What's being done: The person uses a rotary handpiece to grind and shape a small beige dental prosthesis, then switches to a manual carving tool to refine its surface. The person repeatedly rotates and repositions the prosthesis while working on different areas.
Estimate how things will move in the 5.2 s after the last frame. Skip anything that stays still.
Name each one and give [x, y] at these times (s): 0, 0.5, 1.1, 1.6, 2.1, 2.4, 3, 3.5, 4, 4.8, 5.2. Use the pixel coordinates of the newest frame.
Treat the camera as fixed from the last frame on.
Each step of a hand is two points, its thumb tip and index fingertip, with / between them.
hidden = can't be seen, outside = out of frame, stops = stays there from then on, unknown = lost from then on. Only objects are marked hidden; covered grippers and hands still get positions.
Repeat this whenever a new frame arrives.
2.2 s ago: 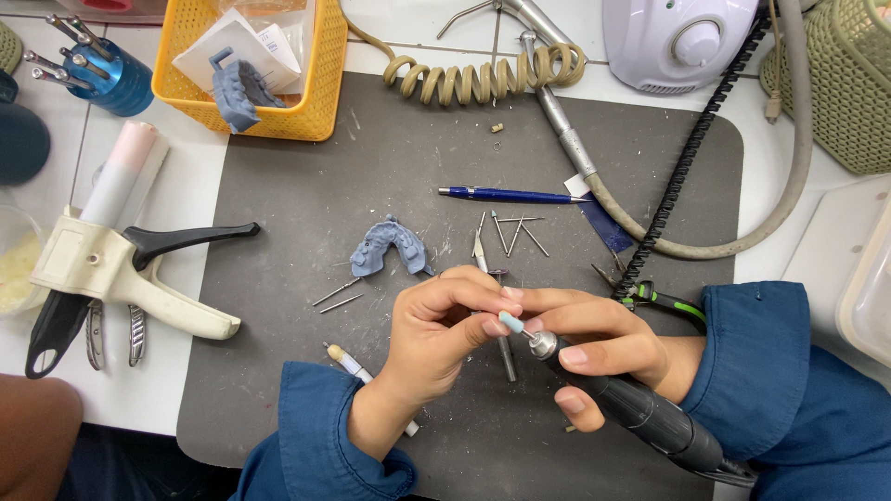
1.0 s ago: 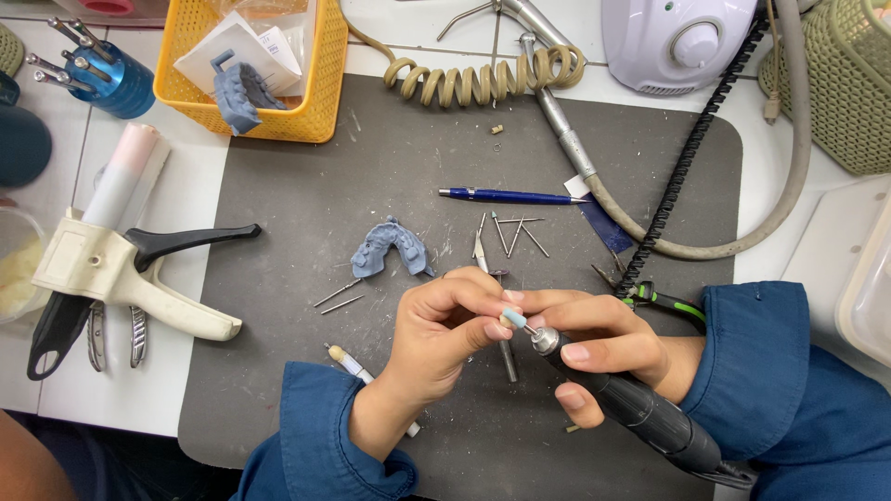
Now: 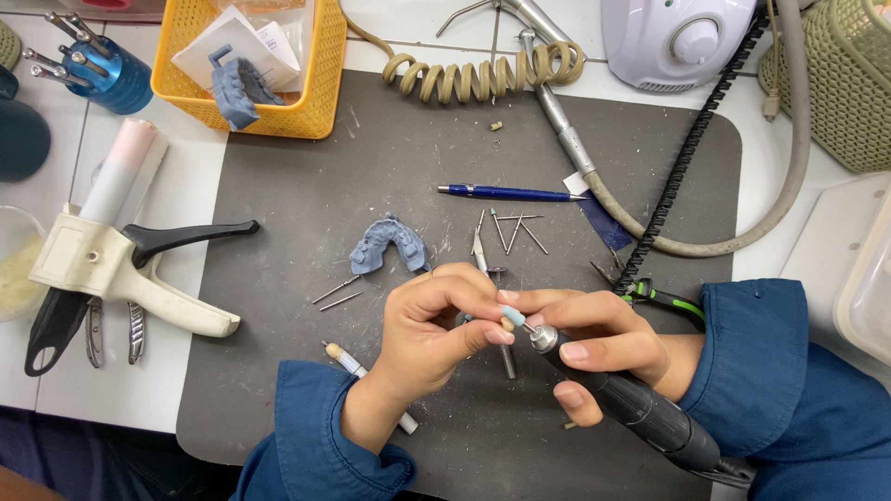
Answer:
small beige dental prosthesis: [507, 323] [506, 320] [509, 322] [503, 314] [502, 305] [503, 306] [498, 304] [500, 308] [496, 305] [495, 306] [488, 287]
left hand: [505, 334]/[496, 319] [502, 330]/[500, 316] [505, 330]/[503, 316] [498, 320]/[503, 308] [497, 312]/[507, 298] [499, 312]/[508, 298] [492, 308]/[506, 292] [499, 311]/[507, 298] [492, 310]/[500, 297] [491, 311]/[502, 297] [481, 294]/[491, 277]
right hand: [559, 386]/[571, 352] [563, 386]/[574, 347] [561, 395]/[573, 358] [558, 376]/[579, 342] [550, 372]/[572, 337] [548, 375]/[567, 340] [552, 375]/[570, 339] [544, 377]/[564, 345] [556, 375]/[573, 336] [555, 376]/[573, 341] [552, 368]/[573, 331]

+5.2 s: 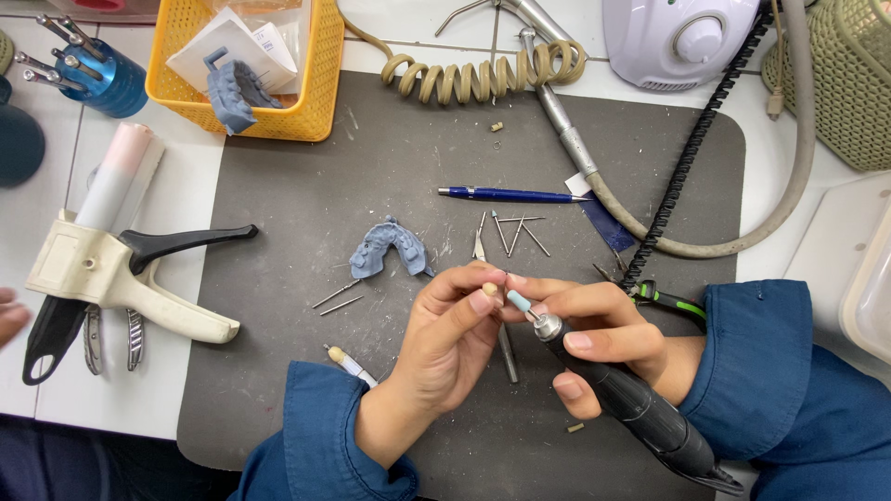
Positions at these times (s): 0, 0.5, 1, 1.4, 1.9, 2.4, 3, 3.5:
small beige dental prosthesis: [490, 289] [493, 274] [494, 293] [498, 301] stops
left hand: [482, 296]/[493, 279] [485, 289]/[489, 262] [486, 299]/[497, 278] [492, 302]/[505, 285] [495, 311]/[510, 296] [493, 304]/[502, 290] [496, 310]/[504, 293] [497, 308]/[500, 298]

